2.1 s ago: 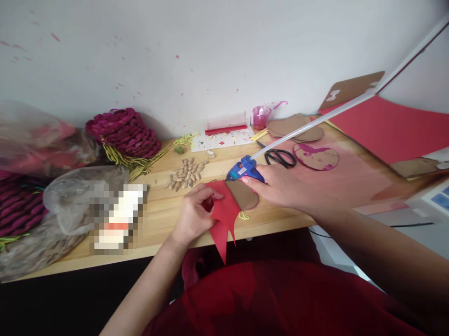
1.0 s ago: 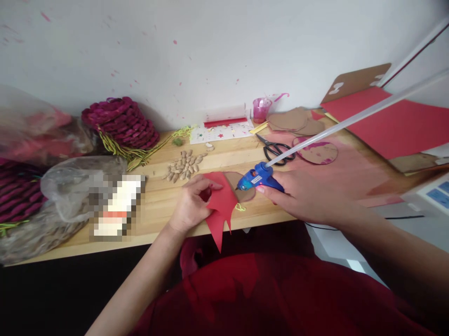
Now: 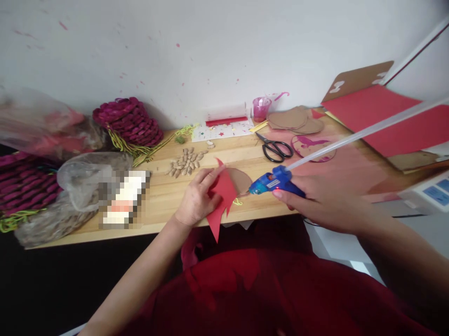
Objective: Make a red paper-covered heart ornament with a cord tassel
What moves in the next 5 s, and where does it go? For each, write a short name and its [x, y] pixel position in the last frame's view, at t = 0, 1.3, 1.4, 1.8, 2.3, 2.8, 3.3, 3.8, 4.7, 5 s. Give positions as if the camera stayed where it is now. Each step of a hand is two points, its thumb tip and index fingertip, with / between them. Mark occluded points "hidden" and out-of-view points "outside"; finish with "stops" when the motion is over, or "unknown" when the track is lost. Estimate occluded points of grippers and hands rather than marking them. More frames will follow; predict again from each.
blue hot glue gun: [276, 180] [292, 164] [292, 164] [292, 165] [293, 166] [292, 166] [290, 165] [291, 162] [272, 152] [272, 148]
red paper scrap with pointed edges: [222, 192] [232, 187] stops
left hand: [218, 191]/[225, 168] [235, 206]/[237, 180] [236, 209]/[238, 182] [235, 219]/[243, 190] [226, 202]/[237, 190] [227, 204]/[239, 195] [231, 211]/[242, 198] [231, 194]/[233, 178] [237, 186]/[244, 181] [239, 181]/[252, 173]
right hand: [276, 190]/[290, 201] [288, 166]/[284, 178] [288, 167]/[284, 179] [287, 166]/[285, 180] [288, 168]/[284, 180] [288, 167]/[282, 180] [288, 168]/[282, 180] [286, 164]/[280, 171] [270, 154]/[261, 156] [271, 150]/[261, 155]

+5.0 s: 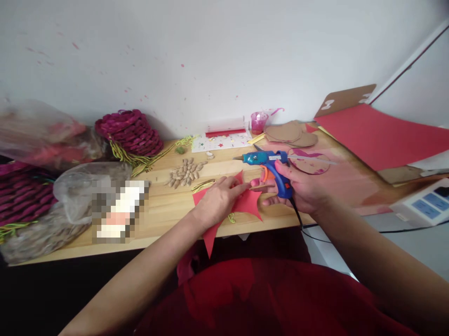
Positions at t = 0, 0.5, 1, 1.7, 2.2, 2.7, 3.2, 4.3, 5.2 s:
blue hot glue gun: [270, 161] [265, 174] [255, 174] [255, 175] [259, 177] [265, 182] [271, 191] [309, 191] [297, 194]
left hand: [238, 193]/[251, 185] [225, 198]/[234, 198] [227, 199]/[234, 197] [225, 200]/[234, 197] [224, 201]/[234, 197] [222, 201]/[234, 197] [221, 203]/[234, 197] [234, 205]/[240, 193] [243, 229]/[248, 205]
right hand: [269, 163]/[260, 168] [262, 181]/[266, 190] [254, 184]/[260, 190] [254, 183]/[258, 187] [258, 185]/[264, 193] [266, 191]/[275, 201] [271, 201]/[283, 212] [306, 196]/[302, 210] [296, 197]/[289, 209]

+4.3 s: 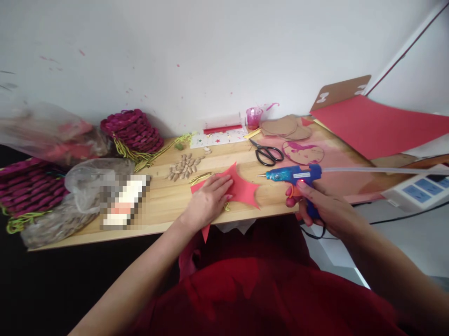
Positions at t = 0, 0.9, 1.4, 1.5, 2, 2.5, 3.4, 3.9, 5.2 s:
blue hot glue gun: [297, 177] [286, 181] [286, 183] [287, 182] [287, 184] [287, 182] [287, 183] [284, 178] [271, 169]
left hand: [229, 195]/[234, 183] [237, 217]/[243, 195] [235, 214]/[244, 190] [232, 195]/[238, 174] [235, 196]/[235, 178] [237, 199]/[238, 184] [233, 193]/[234, 180] [232, 202]/[238, 186] [237, 184]/[247, 184]
right hand: [294, 182]/[292, 197] [285, 184]/[280, 197] [284, 185]/[279, 198] [284, 185]/[280, 198] [285, 186]/[284, 200] [283, 185]/[283, 198] [284, 187]/[281, 198] [280, 181]/[273, 188] [269, 171]/[258, 177]

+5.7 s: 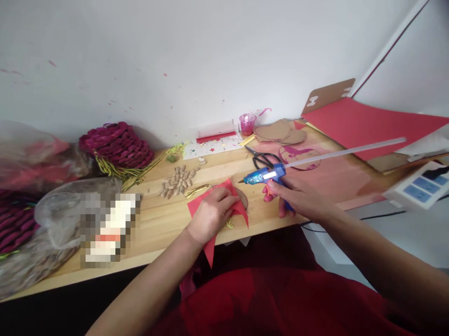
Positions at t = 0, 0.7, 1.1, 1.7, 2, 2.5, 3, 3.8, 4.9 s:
blue hot glue gun: [270, 175] [260, 173] [259, 174] [258, 174] [257, 173] [254, 175] [255, 177] [260, 178] [271, 189]
right hand: [265, 182]/[268, 193] [257, 182]/[264, 192] [257, 183]/[265, 192] [257, 181]/[264, 189] [255, 181]/[262, 187] [253, 182]/[260, 188] [256, 184]/[264, 190] [262, 185]/[271, 194] [272, 197]/[282, 205]

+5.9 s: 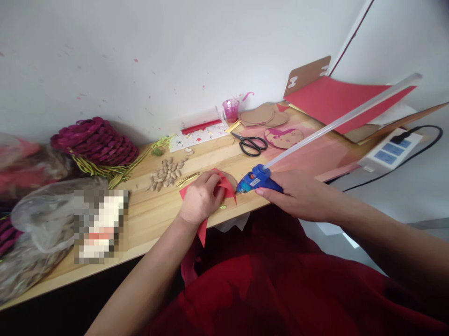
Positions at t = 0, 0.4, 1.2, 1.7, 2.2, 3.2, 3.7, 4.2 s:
blue hot glue gun: [258, 179] [274, 162] [283, 158] [280, 160] [281, 161] [288, 154] [305, 138] [296, 139]
red paper scrap with pointed edges: [208, 192] [213, 189] [217, 188] [214, 190] stops
left hand: [221, 187]/[223, 183] [222, 183]/[221, 176] [232, 198]/[237, 181] [235, 202]/[244, 187] [226, 192]/[234, 179] [230, 197]/[241, 185] [234, 204]/[243, 188] [232, 202]/[240, 189]
right hand: [257, 188]/[271, 194] [269, 171]/[274, 184] [285, 157]/[281, 173] [283, 162]/[275, 175] [282, 162]/[276, 177] [294, 158]/[280, 170] [311, 144]/[298, 152] [300, 143]/[298, 132]

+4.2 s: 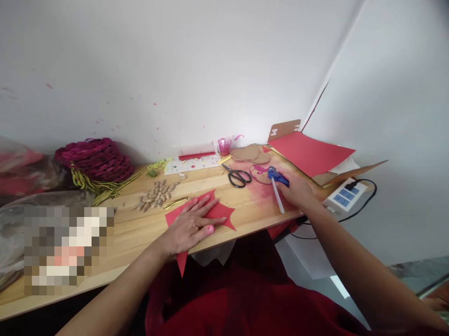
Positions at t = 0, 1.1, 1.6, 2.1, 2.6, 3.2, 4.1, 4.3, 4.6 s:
red paper scrap with pointed edges: [198, 216] [197, 216] [196, 218] [194, 216] [193, 216] [193, 218] [194, 219] [196, 225] [195, 228]
left hand: [215, 228]/[224, 217] [167, 233]/[172, 221] [198, 241]/[190, 210] [178, 236]/[172, 207] [183, 226]/[183, 198] [176, 231]/[167, 205] [176, 246]/[163, 215] [158, 250]/[162, 229] [143, 251]/[146, 256]
right hand: [278, 181]/[277, 171] [237, 203]/[229, 191] [195, 238]/[201, 204] [207, 226]/[213, 199] [190, 228]/[191, 201] [202, 229]/[219, 193] [194, 245]/[206, 194] [194, 273]/[182, 227] [199, 239]/[184, 225]

